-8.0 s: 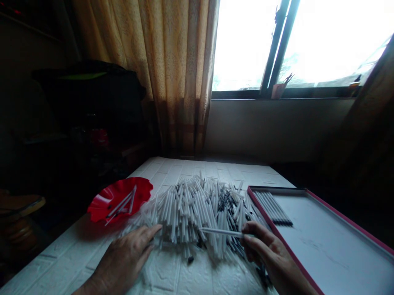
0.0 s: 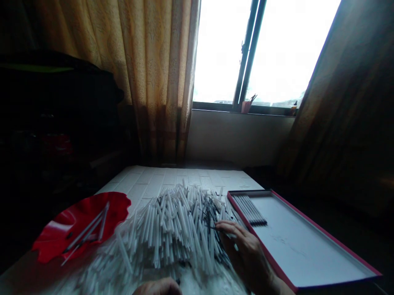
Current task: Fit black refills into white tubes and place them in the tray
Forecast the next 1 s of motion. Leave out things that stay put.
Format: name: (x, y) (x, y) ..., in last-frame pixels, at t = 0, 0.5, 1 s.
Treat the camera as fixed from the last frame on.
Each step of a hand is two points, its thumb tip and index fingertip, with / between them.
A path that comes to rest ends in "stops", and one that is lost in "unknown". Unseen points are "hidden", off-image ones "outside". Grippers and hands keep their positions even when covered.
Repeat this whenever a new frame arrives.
thin black refill: (214, 228) (187, 290) (195, 282)
right hand: (223, 233)/(216, 230) (198, 269)/(194, 277) (218, 245)/(215, 248)

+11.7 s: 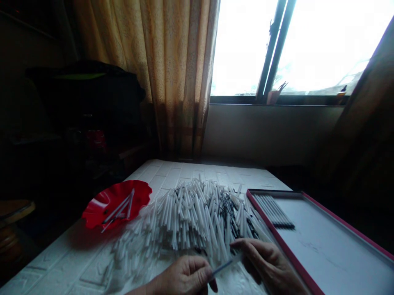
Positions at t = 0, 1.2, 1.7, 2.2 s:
white pen tube: (224, 266) hidden hidden (213, 292)
left hand: (214, 266)/(211, 290) (132, 250)/(139, 243) (133, 245)/(136, 242) (163, 250)/(165, 248)

